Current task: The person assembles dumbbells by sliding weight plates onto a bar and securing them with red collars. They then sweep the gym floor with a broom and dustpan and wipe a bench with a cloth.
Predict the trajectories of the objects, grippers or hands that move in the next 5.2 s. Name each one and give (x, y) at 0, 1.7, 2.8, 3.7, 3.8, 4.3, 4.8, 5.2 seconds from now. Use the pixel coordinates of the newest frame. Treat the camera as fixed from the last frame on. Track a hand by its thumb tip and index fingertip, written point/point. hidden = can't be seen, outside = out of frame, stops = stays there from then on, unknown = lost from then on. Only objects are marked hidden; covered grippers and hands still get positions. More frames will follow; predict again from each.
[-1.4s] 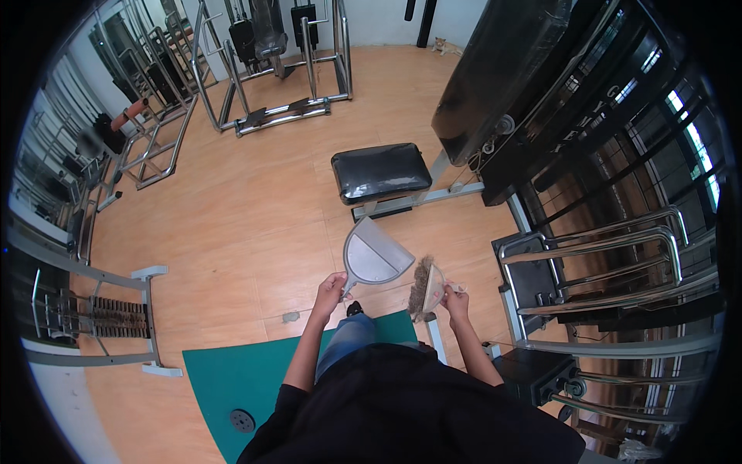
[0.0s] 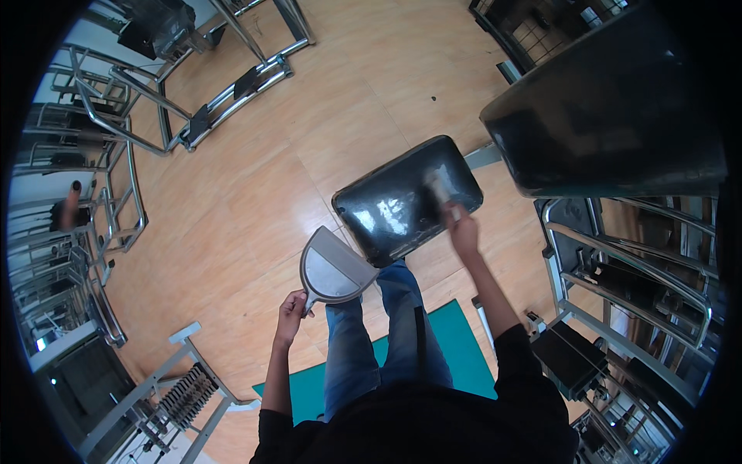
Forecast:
grey dustpan: (334, 268) (338, 254) (333, 254) (356, 232) (377, 222) (396, 210) (403, 197) (403, 197)
hand brush: (442, 193) (434, 205) (349, 224) (447, 231) (460, 228) (409, 203) (402, 205) (408, 210)
left hand: (304, 296)/(311, 294) (317, 271)/(322, 269) (317, 268)/(322, 265) (329, 247)/(335, 245) (351, 237)/(356, 236) (378, 223)/(379, 225) (343, 253)/(347, 250) (316, 287)/(315, 291)
right hand: (448, 213)/(448, 207) (443, 228)/(442, 220) (359, 242)/(349, 227) (460, 242)/(464, 239) (470, 240)/(474, 238) (401, 223)/(401, 218) (389, 228)/(389, 222) (413, 302)/(419, 301)

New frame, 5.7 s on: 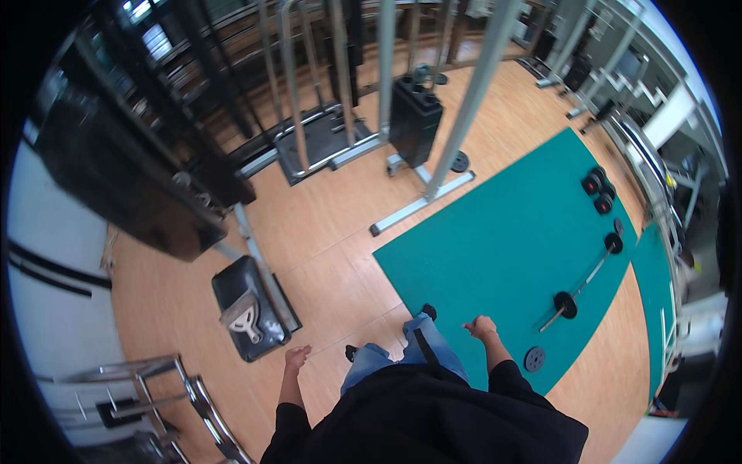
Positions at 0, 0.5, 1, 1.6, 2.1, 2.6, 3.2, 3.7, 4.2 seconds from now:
left hand: (313, 346)/(311, 351) (492, 251)/(483, 252) (471, 219)/(465, 222) (561, 169)/(558, 170) (544, 136)/(541, 139) (589, 122)/(587, 123) (602, 123)/(599, 123) (643, 149)/(641, 152) (654, 158)/(652, 161)
right hand: (466, 328)/(469, 330) (512, 331)/(512, 337) (549, 304)/(545, 310) (580, 247)/(579, 253) (598, 171)/(597, 174) (604, 177)/(603, 181) (625, 150)/(624, 152) (644, 165)/(643, 165) (661, 171)/(660, 172)

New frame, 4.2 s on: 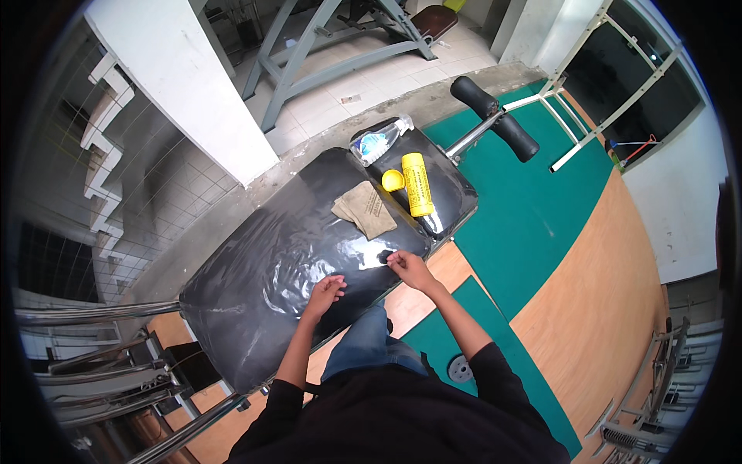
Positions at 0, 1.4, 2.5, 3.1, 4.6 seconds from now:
yellow cylindrical container: (417, 184) (431, 192) (429, 161) (449, 155) (457, 153)
yellow container lid: (393, 181) (394, 184) (402, 143) (421, 131) (446, 135)
left hand: (338, 282)/(342, 279) (399, 202)/(386, 184) (403, 173)/(394, 141) (419, 163)/(410, 130) (429, 183)/(415, 173)
right hand: (389, 264)/(390, 262) (425, 205)/(434, 196) (439, 192)/(432, 160) (452, 187)/(442, 154) (451, 172)/(461, 160)

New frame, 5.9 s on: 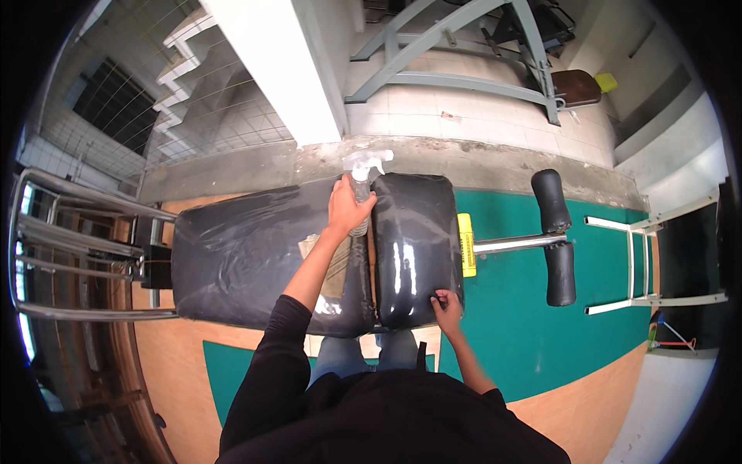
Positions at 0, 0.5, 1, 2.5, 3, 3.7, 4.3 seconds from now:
clear spray bottle: (361, 191) (244, 262) (243, 287) (343, 301) (335, 297) (335, 288) (329, 291)
beige cloth: (328, 264) (328, 259) (331, 258) (462, 268) (409, 240) (395, 164) (393, 292)
left hand: (371, 194)/(352, 178) (245, 250)/(245, 249) (257, 257)/(259, 252) (370, 278)/(370, 275) (349, 266)/(348, 266) (354, 254)/(352, 257) (340, 253)/(343, 259)
right hand: (432, 300)/(437, 293) (327, 279)/(341, 254) (322, 278)/(341, 250) (473, 260)/(465, 256) (419, 261)/(405, 242) (405, 181)/(396, 164) (408, 311)/(388, 301)

